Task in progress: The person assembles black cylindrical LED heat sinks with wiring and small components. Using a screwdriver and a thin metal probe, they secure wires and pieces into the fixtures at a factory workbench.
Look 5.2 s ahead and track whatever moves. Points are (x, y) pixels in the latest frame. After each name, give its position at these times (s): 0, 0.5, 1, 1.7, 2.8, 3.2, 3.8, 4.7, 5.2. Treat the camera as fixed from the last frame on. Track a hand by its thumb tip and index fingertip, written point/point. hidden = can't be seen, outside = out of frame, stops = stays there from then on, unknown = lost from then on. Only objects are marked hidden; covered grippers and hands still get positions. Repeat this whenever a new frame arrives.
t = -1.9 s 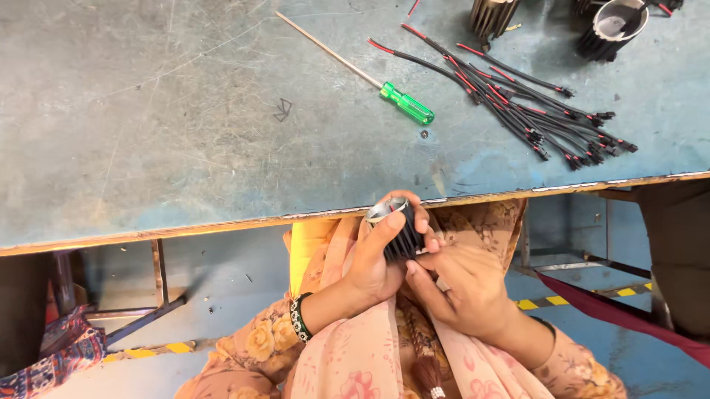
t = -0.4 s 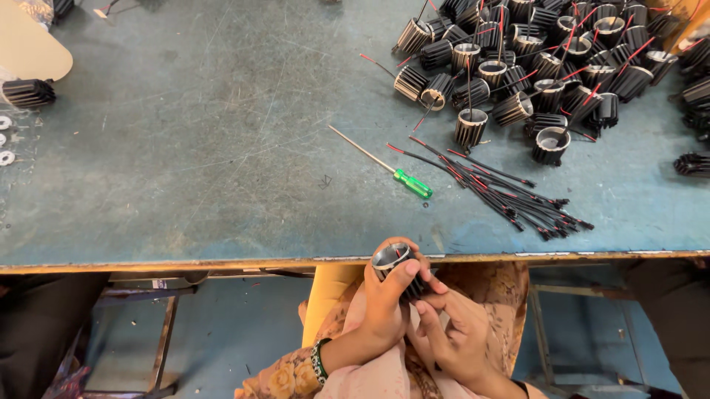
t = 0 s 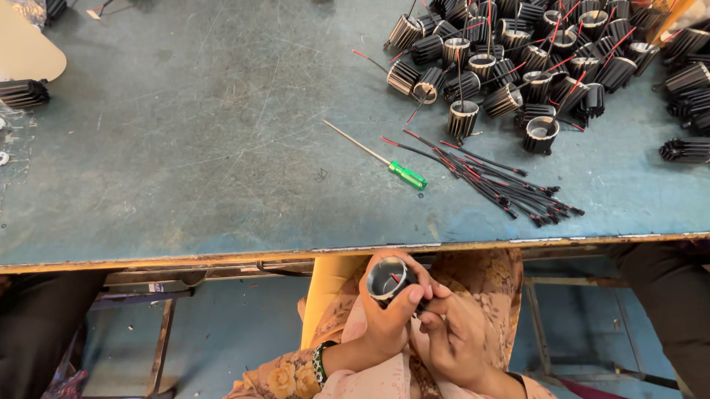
black finned cylindrical heat sink: (395, 285) (395, 257) (379, 255) (376, 243) (371, 229) (374, 231) (375, 234) (364, 234) (367, 233)
black connector wire with red tip: (419, 310) (415, 285) (400, 281) (402, 271) (405, 277) (410, 277) (399, 264) (409, 280) (408, 278)
left hand: (419, 283)/(413, 267) (406, 252)/(406, 230) (395, 255)/(391, 237) (394, 244)/(387, 230) (365, 219)/(381, 213) (369, 224)/(384, 216) (364, 229)/(383, 217) (334, 226)/(366, 215) (353, 238)/(373, 218)
right hand: (422, 310)/(429, 317) (418, 296)/(416, 290) (406, 284)/(405, 283) (400, 274)/(403, 276) (398, 262)/(395, 267) (401, 265)/(394, 267) (396, 269)/(405, 270) (411, 283)/(408, 275) (407, 281)/(409, 273)

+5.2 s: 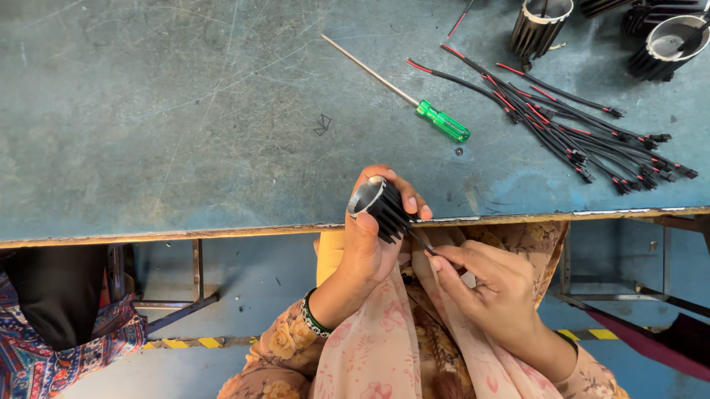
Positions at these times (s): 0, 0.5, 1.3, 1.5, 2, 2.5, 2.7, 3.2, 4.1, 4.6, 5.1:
black finned cylindrical heat sink: (382, 207) (388, 211) (395, 218) (396, 221) (397, 218) (399, 219) (400, 218) (397, 221) (400, 226) (402, 225) (407, 234)
black connector wire with red tip: (437, 257) (430, 251) (430, 244) (440, 264) (428, 262) (422, 256) (425, 252) (425, 253) (425, 260) (420, 249) (420, 250)
left hand: (360, 223)/(392, 178) (376, 233)/(401, 186) (390, 245)/(406, 192) (395, 250)/(406, 193) (395, 240)/(409, 190) (385, 231)/(415, 189) (388, 231)/(416, 190) (394, 242)/(414, 195) (403, 249)/(416, 200) (405, 253)/(416, 199) (416, 257)/(416, 203)
right hand: (435, 261)/(438, 251) (434, 259)/(439, 245) (431, 246)/(430, 251) (432, 245)/(428, 255) (433, 255)/(427, 255) (429, 260)/(435, 257) (429, 259)/(436, 262) (430, 253)/(436, 262) (432, 270)/(428, 260) (438, 272)/(433, 264) (443, 268)/(438, 266)

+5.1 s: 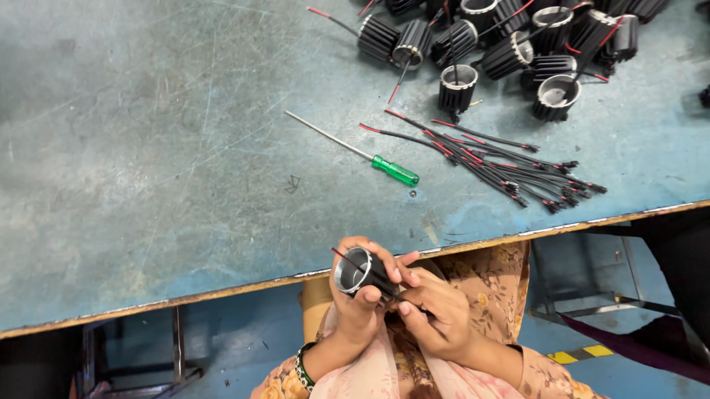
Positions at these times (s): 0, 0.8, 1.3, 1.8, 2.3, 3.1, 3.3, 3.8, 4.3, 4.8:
black finned cylindrical heat sink: (365, 275) (405, 262) (441, 242) (690, 117) (668, 67) (638, 85) (679, 59) (665, 82) (677, 66) (677, 66)
black connector wire with red tip: (383, 288) (416, 261) (474, 235) outside outside (619, 122) (645, 97) (709, 34) outside outside
left hand: (372, 293)/(372, 247) (433, 272)/(397, 197) (435, 296)/(380, 191) (360, 220)/(347, 195) (357, 216)/(348, 194) (361, 219)/(354, 207) (359, 220)/(352, 206) (362, 215)/(356, 202) (373, 209)/(366, 195) (408, 162)/(422, 144)
right hand: (404, 301)/(401, 301) (422, 265)/(418, 254) (493, 225)/(490, 223) outside outside (650, 111)/(629, 80) (663, 73)/(694, 44) (633, 89)/(708, 60) (528, 178)/(535, 160) (524, 187)/(551, 159)

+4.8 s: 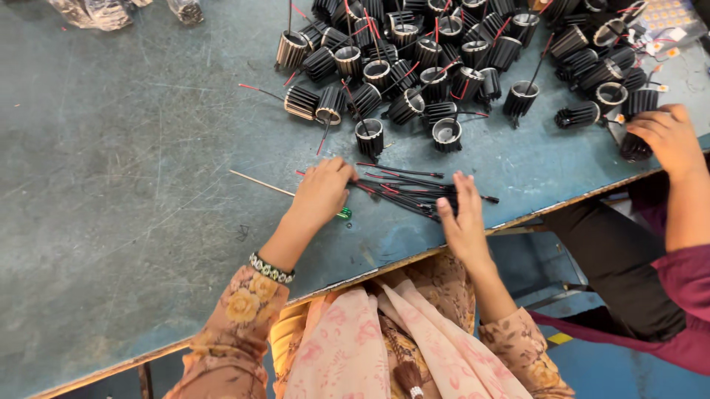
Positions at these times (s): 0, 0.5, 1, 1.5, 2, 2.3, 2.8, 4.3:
bunch of black and red connector wires: (408, 191) (401, 191) (408, 190) (399, 189) (395, 177) (373, 171) (338, 181) (338, 181)
left hand: (346, 194)/(355, 178) (336, 188)/(340, 177) (342, 190)/(344, 189) (341, 207)/(340, 188) (337, 210)/(336, 195) (350, 230)/(347, 213) (314, 259)/(310, 244) (278, 274)/(271, 266)
right hand: (443, 201)/(459, 175) (429, 202)/(440, 166) (478, 200)/(479, 185) (410, 223)/(418, 167) (410, 184)/(407, 169) (387, 179)/(382, 166) (352, 202)/(349, 188) (407, 236)/(402, 226)

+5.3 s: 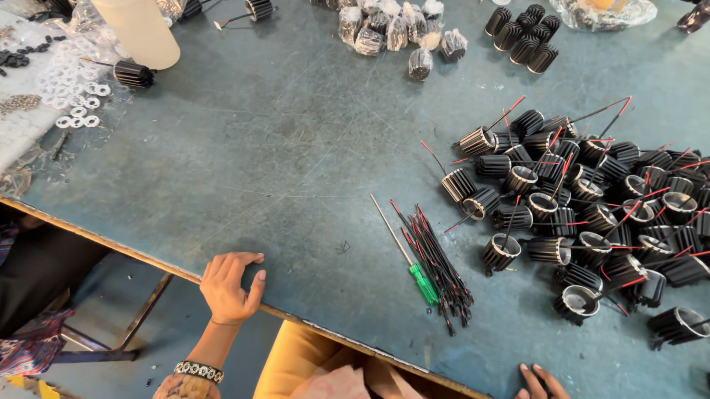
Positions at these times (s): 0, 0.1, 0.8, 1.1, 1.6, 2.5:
left hand: (263, 269)/(258, 258) (264, 269)/(259, 259) (261, 276)/(254, 260) (262, 275)/(257, 261) (266, 268)/(260, 252) (245, 285)/(273, 270)
right hand: (526, 372)/(526, 358) (531, 373)/(530, 357) (523, 373)/(523, 354) (520, 374)/(522, 352) (513, 353)/(522, 338) (491, 317)/(502, 314)

